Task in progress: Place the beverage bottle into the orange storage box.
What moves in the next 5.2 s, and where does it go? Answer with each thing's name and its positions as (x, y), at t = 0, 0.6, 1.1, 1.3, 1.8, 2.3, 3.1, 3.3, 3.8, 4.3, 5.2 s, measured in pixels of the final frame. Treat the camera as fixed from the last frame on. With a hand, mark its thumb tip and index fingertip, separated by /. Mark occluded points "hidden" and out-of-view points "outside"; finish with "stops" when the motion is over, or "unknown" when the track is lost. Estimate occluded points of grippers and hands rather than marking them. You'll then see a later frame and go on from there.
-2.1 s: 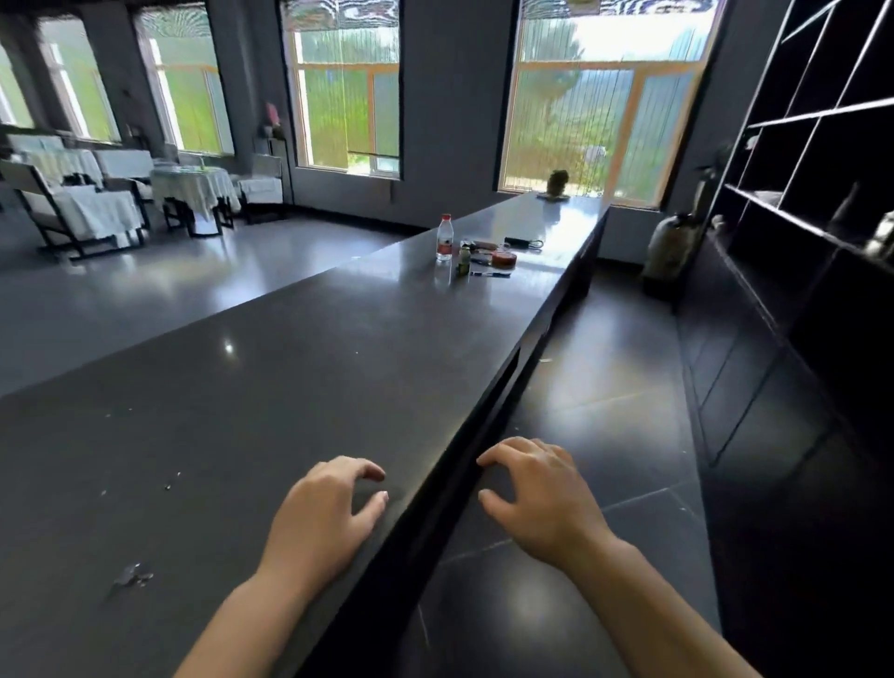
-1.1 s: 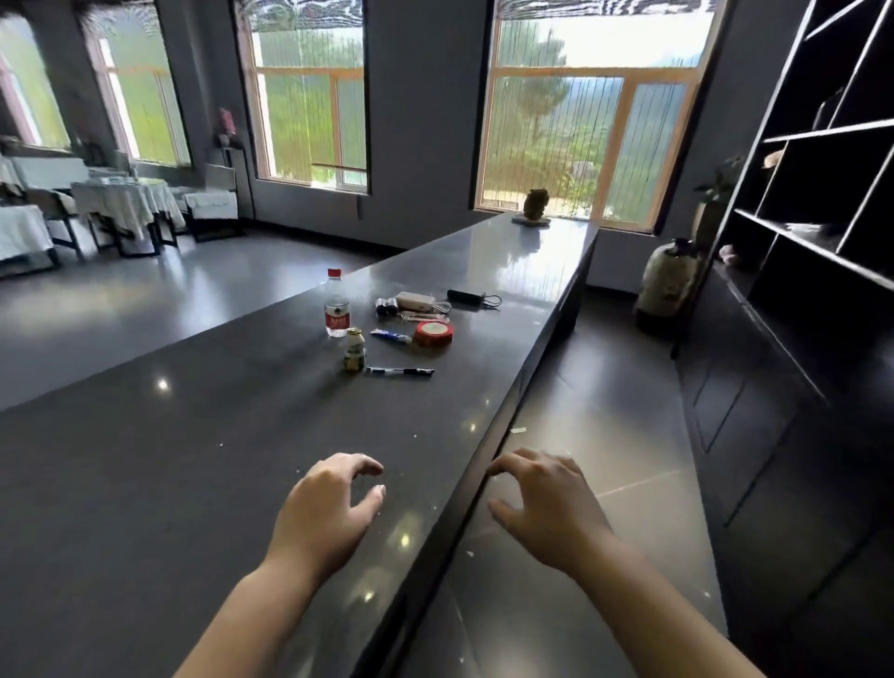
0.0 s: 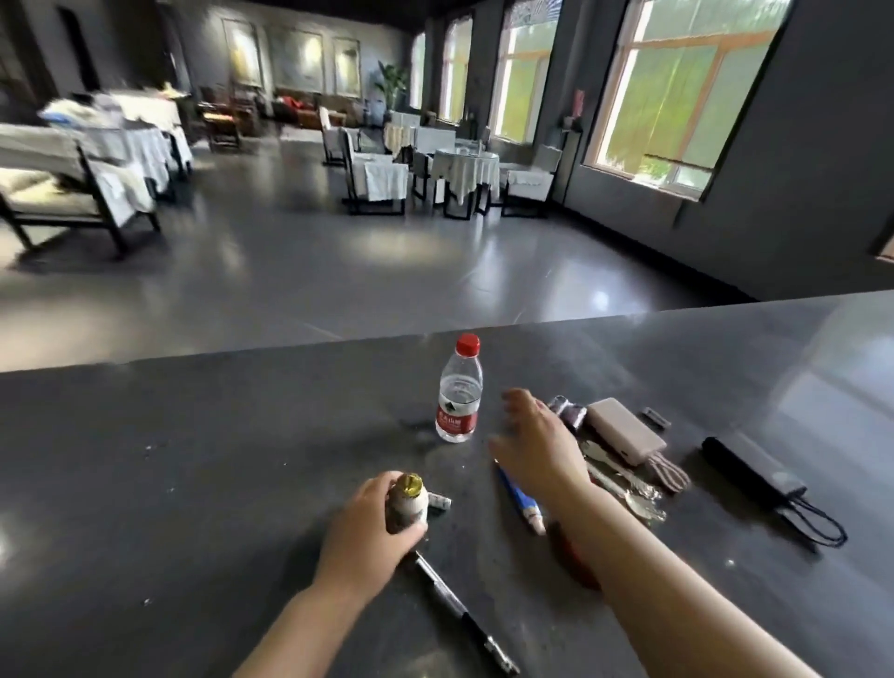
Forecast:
clear water bottle with red cap: (460, 391) (427, 400) outside hidden hidden hidden hidden hidden hidden hidden hidden
small white bottle with gold cap: (407, 506) (296, 520) outside hidden hidden hidden hidden hidden hidden hidden hidden
left hand: (428, 527)/(417, 489) (324, 532)/(291, 504) unknown
right hand: (490, 437)/(500, 397) (402, 409)/(436, 374) outside unknown

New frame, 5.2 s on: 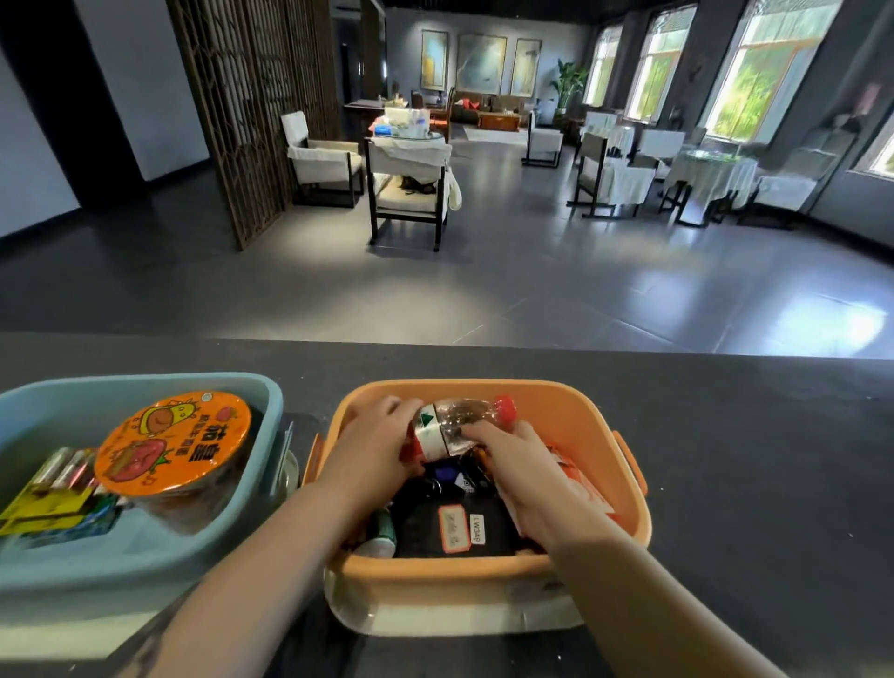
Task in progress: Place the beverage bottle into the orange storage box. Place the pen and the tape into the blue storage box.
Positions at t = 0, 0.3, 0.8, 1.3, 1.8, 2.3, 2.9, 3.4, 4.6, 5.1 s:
left hand: (422, 461)/(426, 398) (422, 443)/(429, 386) (487, 447)/(492, 394) outside outside outside outside outside outside outside
right hand: (460, 424)/(480, 422) (472, 473)/(477, 431) (541, 480)/(546, 439) outside unknown

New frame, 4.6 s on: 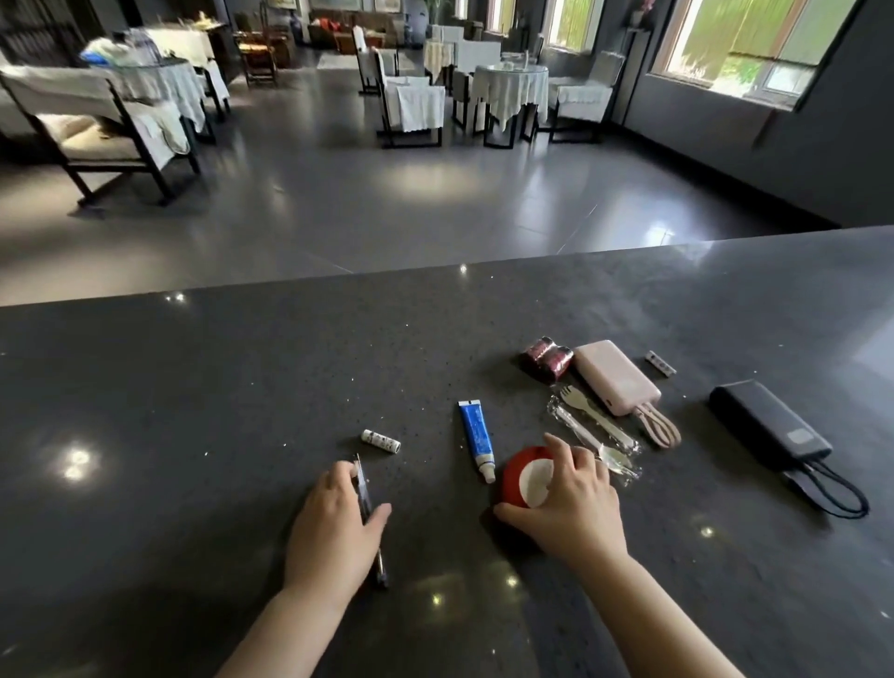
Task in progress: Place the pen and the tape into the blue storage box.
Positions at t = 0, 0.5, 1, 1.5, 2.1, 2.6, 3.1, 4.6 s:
black and white pen: (369, 517) (377, 464) (382, 467) (353, 442) (352, 487) (338, 515) outside hidden
small white battery: (380, 440) (380, 440) (384, 443) (355, 458) (349, 506) (325, 533) outside hidden
red tape roll: (535, 482) (532, 482) (523, 475) (507, 478) (454, 497) (429, 537) (259, 670) hidden
left hand: (388, 498)/(360, 471) (390, 439)/(356, 415) (397, 452)/(387, 428) (365, 458)/(352, 438) (354, 505)/(335, 485) (329, 529)/(329, 520) outside unknown
right hand: (495, 503)/(548, 429) (493, 505)/(543, 427) (483, 499)/(531, 420) (469, 508)/(513, 421) (412, 543)/(454, 431) (388, 608)/(404, 476) outside/(205, 615) unknown

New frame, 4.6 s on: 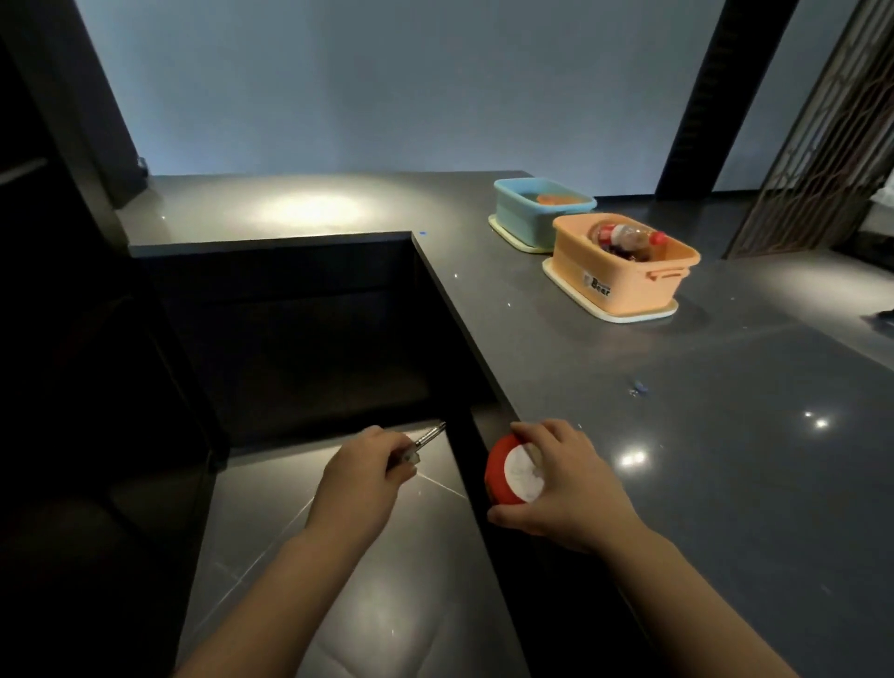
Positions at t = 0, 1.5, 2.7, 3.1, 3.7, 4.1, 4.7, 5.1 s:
black and white pen: (420, 442) (502, 157) (514, 215) hidden hidden hidden hidden hidden
red tape roll: (518, 472) (527, 174) (536, 178) (521, 182) (515, 204) (514, 192) hidden hidden
left hand: (416, 461)/(418, 450) (501, 171)/(503, 168) (527, 200)/(533, 200) (516, 178)/(524, 174) (517, 179)/(522, 177) (518, 181)/(524, 178) (571, 206)/(579, 205) (589, 310)/(603, 310)
right hand: (488, 514)/(509, 418) (507, 179)/(540, 165) (518, 182)/(550, 166) (506, 185)/(530, 171) (506, 197)/(524, 194) (518, 185)/(533, 178) (562, 215)/(587, 212) (555, 327)/(595, 337)

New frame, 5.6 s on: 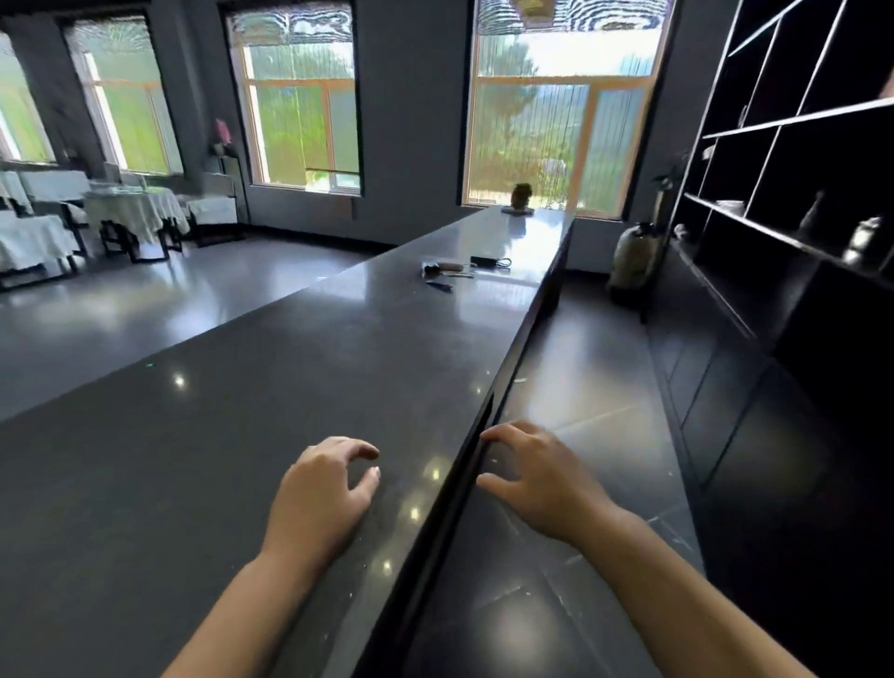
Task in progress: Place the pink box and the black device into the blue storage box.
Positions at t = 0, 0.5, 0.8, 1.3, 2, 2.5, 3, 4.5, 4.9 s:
pink power bank: (450, 267) (450, 267) (450, 267) (450, 267) (450, 267) (450, 264) (452, 268) (554, 385) (557, 498)
black power bank: (483, 261) (483, 261) (483, 261) (483, 261) (483, 261) (480, 260) (480, 262) (516, 327) (500, 395)
left hand: (376, 468)/(380, 455) (469, 334)/(471, 329) (494, 297)/(494, 293) (467, 280)/(465, 277) (460, 262)/(454, 260) (458, 263)/(444, 258) (463, 271)/(447, 262) (569, 368)/(553, 368) (570, 460)/(556, 482)
right hand: (476, 473)/(478, 433) (522, 337)/(522, 321) (542, 296)/(539, 285) (506, 274)/(501, 268) (484, 255)/(479, 252) (480, 261)/(478, 250) (480, 262)/(481, 255) (532, 338)/(499, 321) (521, 412)/(475, 395)

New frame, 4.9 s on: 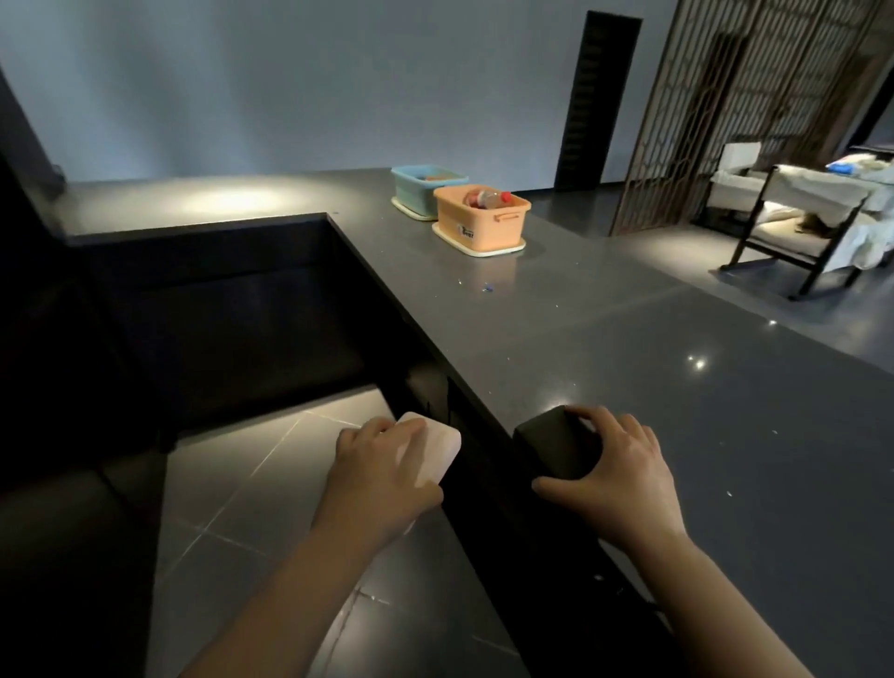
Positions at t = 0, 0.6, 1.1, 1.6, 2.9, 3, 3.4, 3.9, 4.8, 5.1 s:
pink power bank: (425, 453) (361, 295) (347, 224) (366, 190) (404, 161) (405, 161) (415, 159) (417, 180) stops
black power bank: (560, 446) (420, 277) (386, 214) (397, 179) (409, 180) (409, 182) (406, 176) hidden hidden hidden
left hand: (439, 486)/(424, 416) (368, 298)/(359, 268) (346, 225)/(348, 207) (367, 189)/(369, 174) (401, 163)/(408, 148) (401, 164)/(408, 149) (409, 165)/(419, 150) (406, 181)/(424, 175) (413, 186)/(421, 183) (413, 178)/(417, 176)
right hand: (535, 483)/(563, 405) (408, 293)/(424, 260) (375, 226)/(395, 205) (388, 190)/(408, 172) (404, 187)/(418, 178) (406, 190)/(416, 181) (416, 170)/(420, 165) (431, 169)/(431, 163) (426, 176)/(427, 171) (421, 176)/(424, 171)

